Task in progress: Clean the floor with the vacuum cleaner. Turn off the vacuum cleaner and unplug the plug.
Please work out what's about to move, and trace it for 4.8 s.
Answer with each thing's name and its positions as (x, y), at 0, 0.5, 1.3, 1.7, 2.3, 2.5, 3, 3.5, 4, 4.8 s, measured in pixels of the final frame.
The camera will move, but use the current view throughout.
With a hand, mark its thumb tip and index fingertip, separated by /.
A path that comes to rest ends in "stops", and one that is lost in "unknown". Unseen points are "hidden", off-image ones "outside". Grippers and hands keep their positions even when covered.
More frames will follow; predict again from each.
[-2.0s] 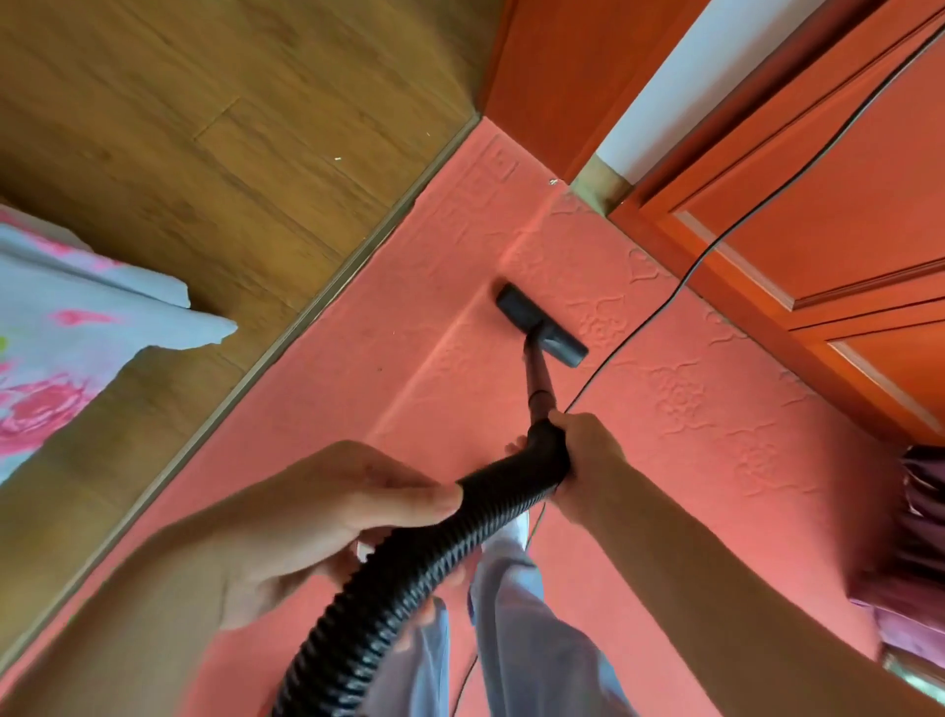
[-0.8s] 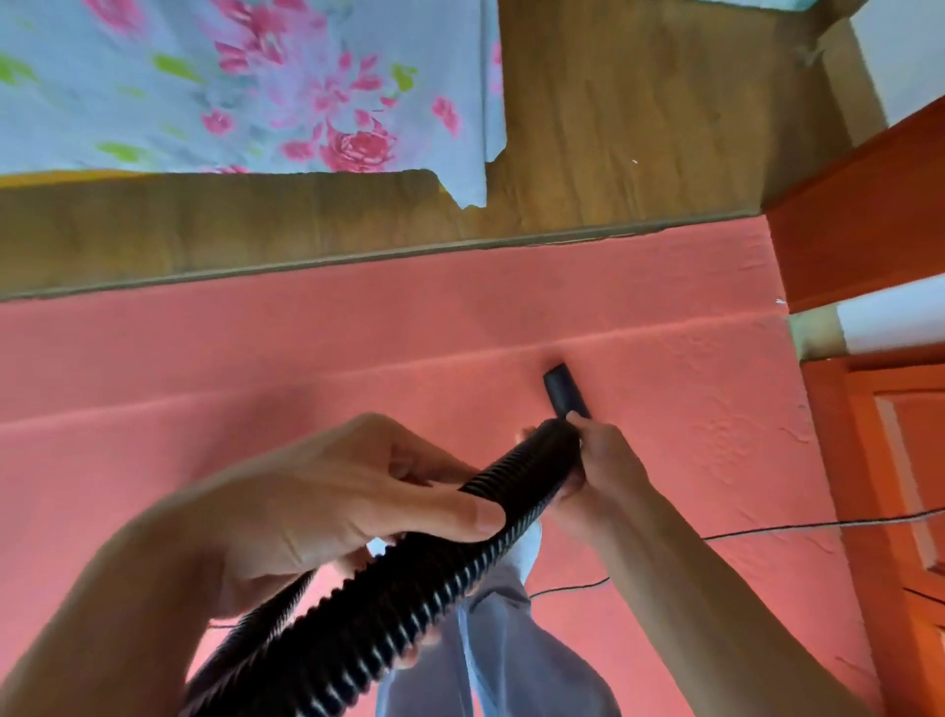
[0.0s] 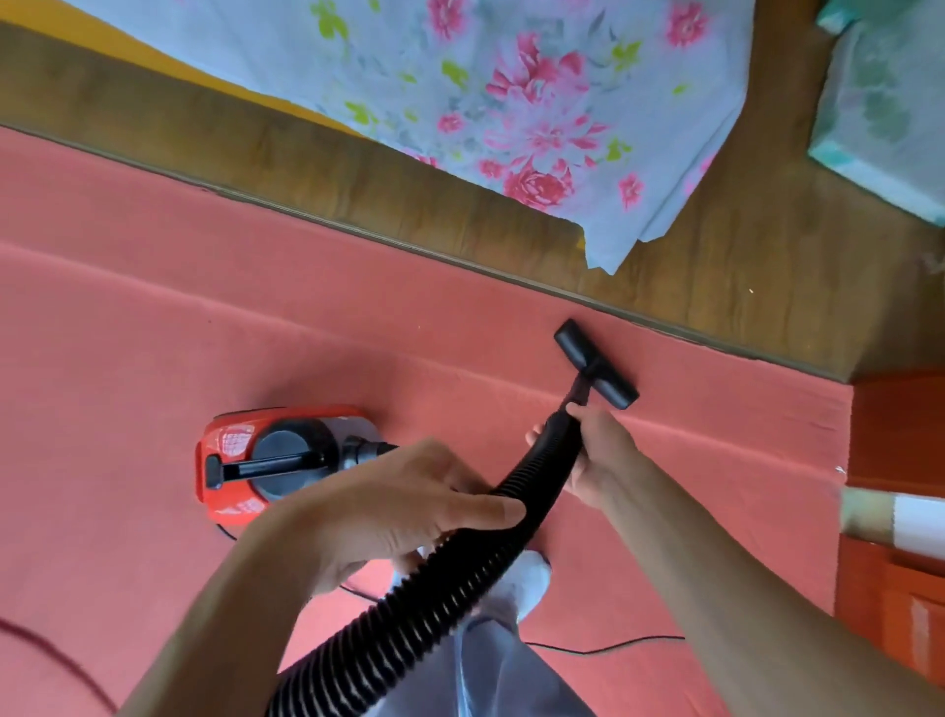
black vacuum hose with wand and floor nozzle: (561, 429) (449, 393) (372, 332) (452, 290) (485, 325) (483, 339) stops
left hand: (525, 513)/(513, 544) (445, 529)/(451, 532) (534, 384)/(521, 378) (584, 301)/(561, 313) (611, 401)/(599, 367) (585, 422)/(576, 386) (489, 392)/(492, 394) outside unknown
right hand: (559, 410)/(550, 419) (435, 370)/(443, 386) (363, 329)/(385, 341) (482, 297)/(465, 270) (517, 332)/(503, 318) (527, 361)/(501, 338) (511, 333)/(511, 336) (208, 667)/(281, 599) unknown

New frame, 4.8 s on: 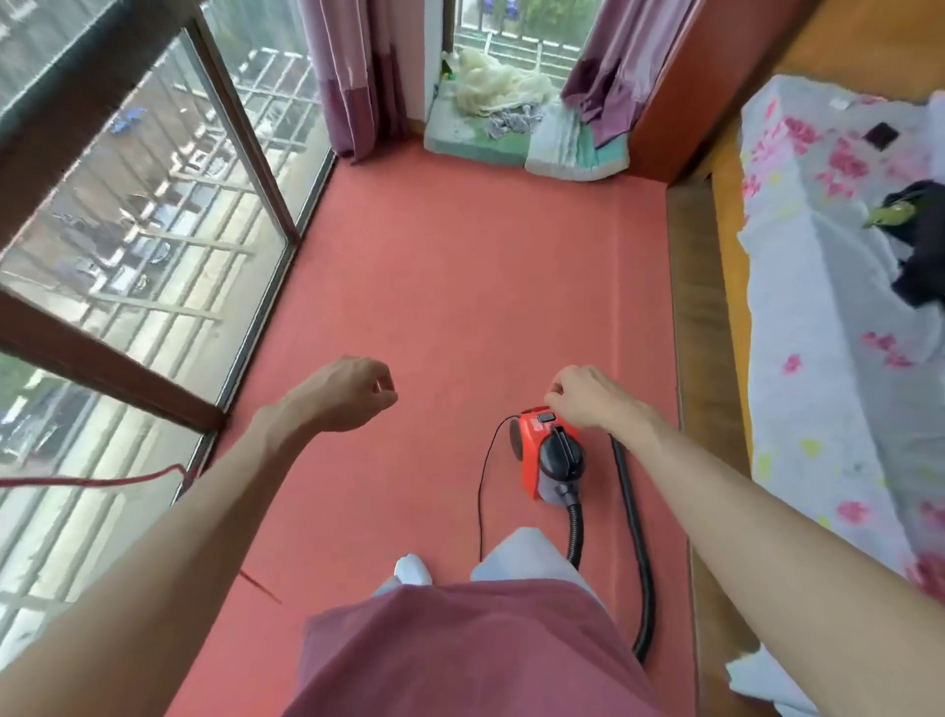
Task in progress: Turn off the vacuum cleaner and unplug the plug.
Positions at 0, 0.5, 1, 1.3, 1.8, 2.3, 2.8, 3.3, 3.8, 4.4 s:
left hand: (388, 391)/(386, 396) (482, 314)/(475, 322) (574, 293)/(566, 297) (591, 312)/(585, 316) (546, 385)/(555, 384) (544, 428)/(555, 421) (549, 416)/(552, 418) (609, 362)/(602, 369) (705, 321)/(692, 326) (837, 376)/(810, 365)
right hand: (562, 394)/(558, 408) (617, 355)/(616, 371) (650, 367)/(645, 376) (616, 382)/(613, 392) (576, 410)/(585, 413) (544, 434)/(560, 440) (540, 435)/(558, 440) (623, 389)/(626, 396) (717, 391)/(725, 401) (813, 575)/(773, 593)

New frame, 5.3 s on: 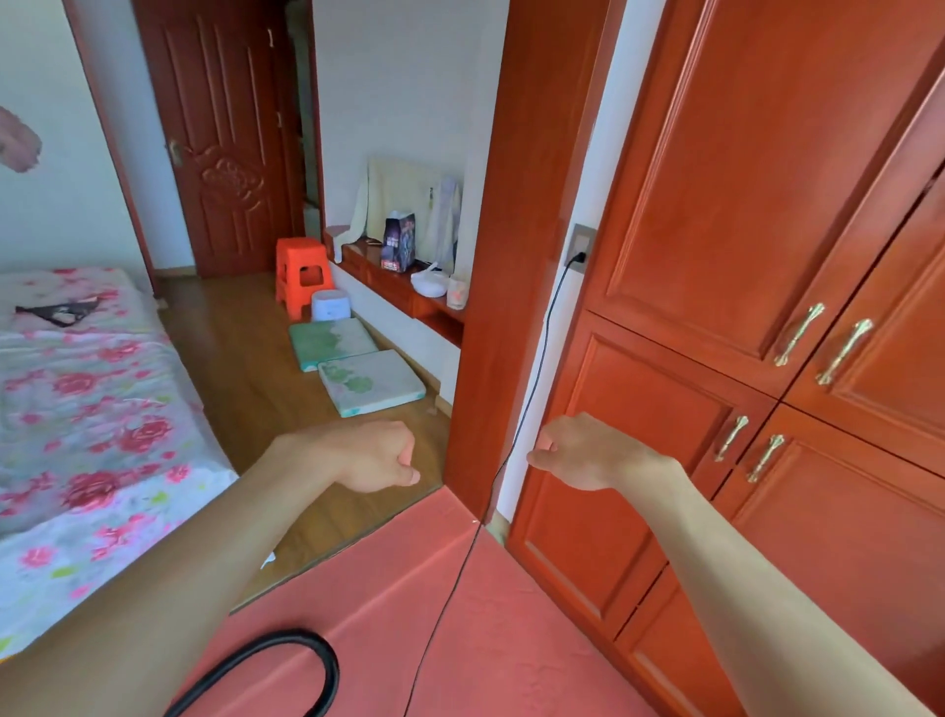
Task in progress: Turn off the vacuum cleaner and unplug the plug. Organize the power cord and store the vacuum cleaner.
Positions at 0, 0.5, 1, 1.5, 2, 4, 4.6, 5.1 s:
black power cord with plug: (470, 550) (470, 550) (470, 550) (470, 550) (546, 343) (429, 363) (365, 483) (267, 645)
left hand: (419, 471)/(386, 481) (475, 372)/(455, 380) (535, 330)/(520, 336) (557, 332)/(550, 316) (562, 330)/(557, 329) (453, 351)/(442, 364) (407, 444)/(407, 434) (372, 494)/(404, 483)
right hand: (531, 448)/(553, 463) (568, 343)/(580, 354) (580, 305)/(597, 309) (579, 276)/(584, 267) (568, 268)/(586, 263) (484, 269)/(482, 272) (491, 356)/(489, 360) (468, 504)/(457, 540)

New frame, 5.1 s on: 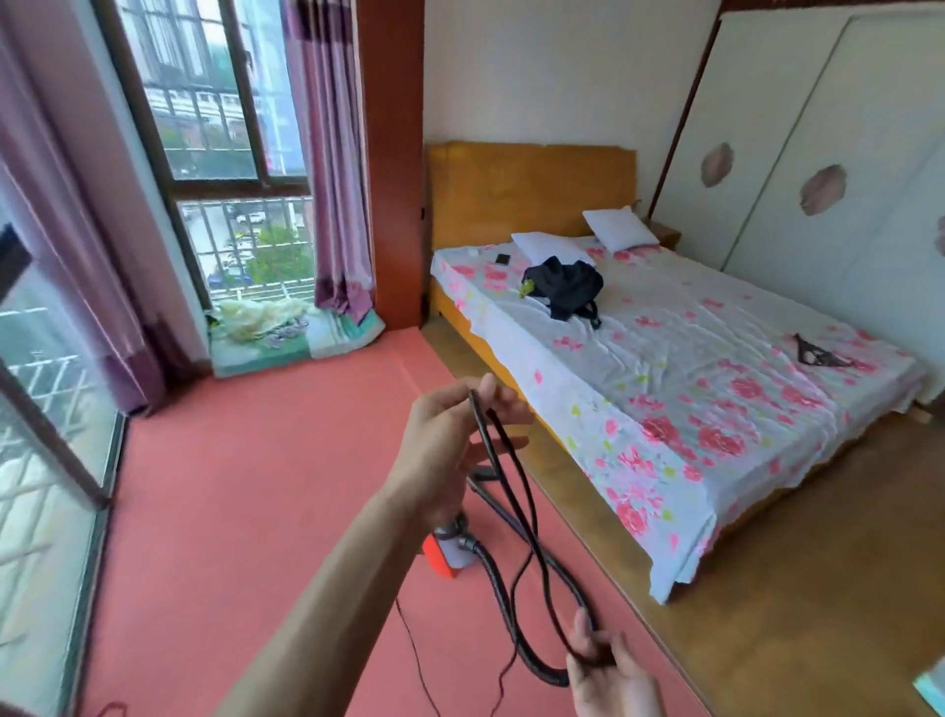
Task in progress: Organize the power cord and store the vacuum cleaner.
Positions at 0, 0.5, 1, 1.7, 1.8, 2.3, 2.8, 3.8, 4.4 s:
black power cord with plug: (524, 517) (290, 478) (343, 466) (441, 459) (462, 461) (536, 433) (506, 452) (300, 508) (212, 523)
left hand: (496, 378)/(515, 406) (204, 344)/(211, 367) (289, 367)/(290, 395) (393, 475)/(418, 497) (457, 485)/(474, 520) (484, 450)/(501, 444) (438, 440)/(438, 450) (272, 488)/(288, 471) (133, 507)/(157, 520)
right hand: (612, 625)/(580, 632) (380, 513)/(366, 542) (440, 471)/(435, 486) (494, 371)/(491, 396) (498, 363)/(492, 382) (593, 334)/(588, 368) (594, 425)/(594, 433) (370, 460)/(358, 486) (281, 467)/(281, 479)

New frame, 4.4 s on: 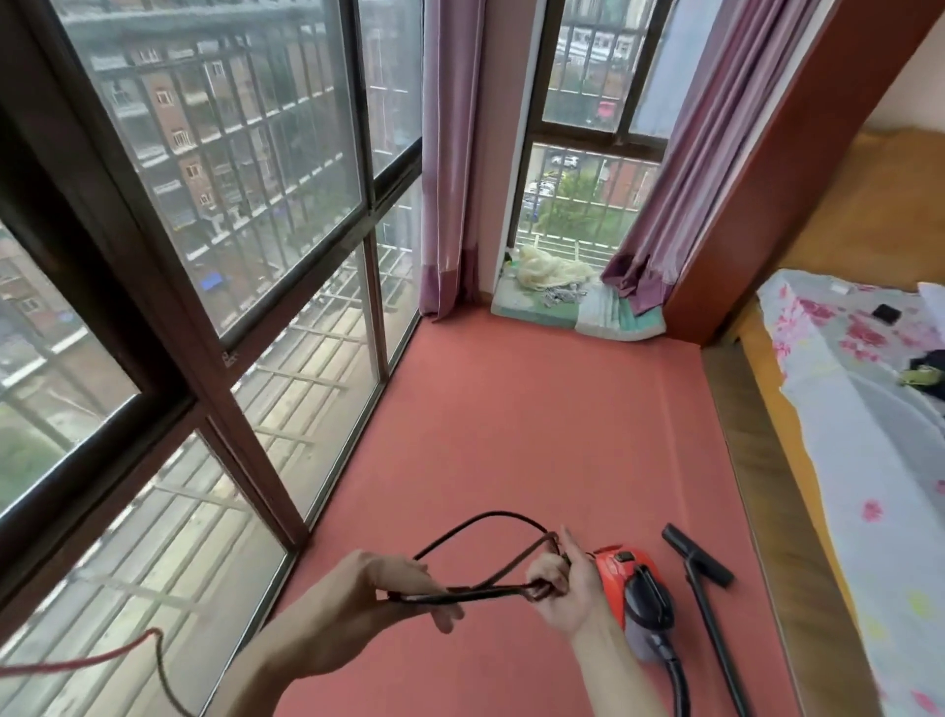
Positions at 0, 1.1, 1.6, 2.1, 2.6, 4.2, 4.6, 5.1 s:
black power cord with plug: (484, 574) (599, 447) (665, 491) (674, 490) (667, 479) (559, 459) (576, 478) (582, 490)
left hand: (449, 589)/(462, 613) (526, 426)/(528, 418) (632, 473)/(636, 474) (666, 487)/(683, 491) (620, 451)/(632, 445) (518, 459)/(525, 451) (570, 471)/(570, 484) (599, 473)/(602, 506)
right hand: (559, 527)/(560, 552) (677, 438)/(674, 440) (731, 459)/(714, 476) (703, 463)/(701, 481) (726, 504)/(725, 501) (602, 461)/(597, 458) (616, 482)/(607, 482) unknown

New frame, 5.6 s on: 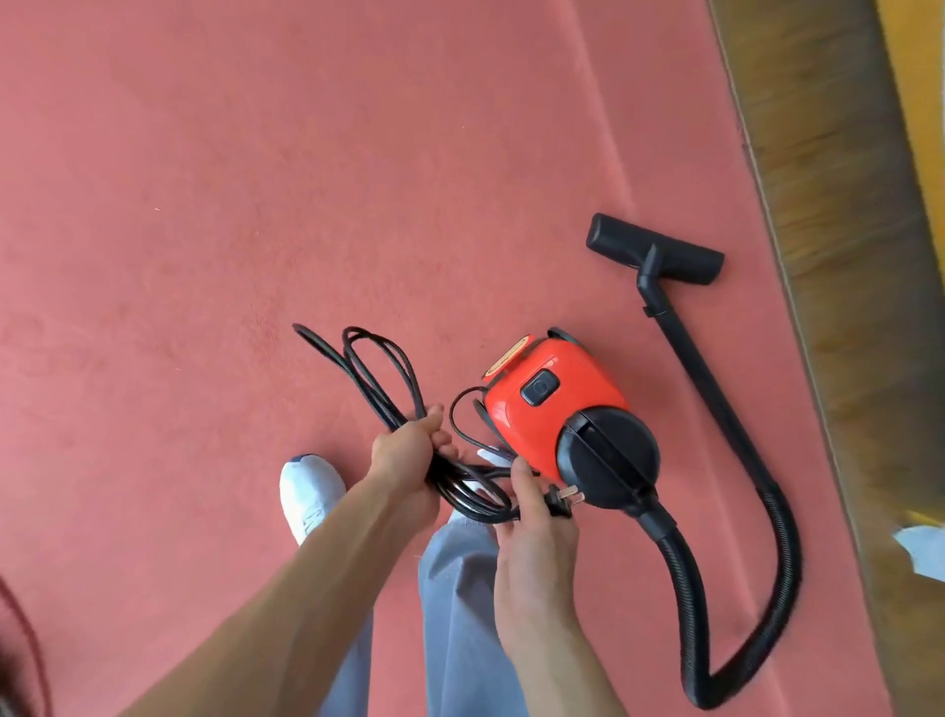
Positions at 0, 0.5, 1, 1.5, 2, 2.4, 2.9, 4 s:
red and black vacuum cleaner canister: (573, 429) (573, 429) (573, 429) (573, 429) (597, 422) (586, 422) (566, 395) (549, 389)
black vacuum hose with wand and floor nozzle: (769, 491) (769, 491) (769, 491) (769, 491) (769, 491) (769, 491) (769, 491) (637, 454)
black power cord with plug: (421, 441) (616, 345) (656, 178) (602, 376) (631, 482) (639, 485) (608, 457) (572, 452)
left hand: (443, 416)/(448, 412) (592, 350)/(595, 355) (778, 194)/(776, 213) (601, 411)/(591, 379) (615, 456)/(627, 450) (621, 467)/(656, 450) (619, 439)/(626, 444) (568, 423)/(574, 425)
right hand: (510, 459)/(506, 452) (576, 496)/(577, 477) (502, 337)/(496, 329) (584, 427)/(589, 422) (602, 508)/(597, 493) (723, 586)/(721, 582) (662, 451)/(642, 449) (617, 396)/(634, 399)

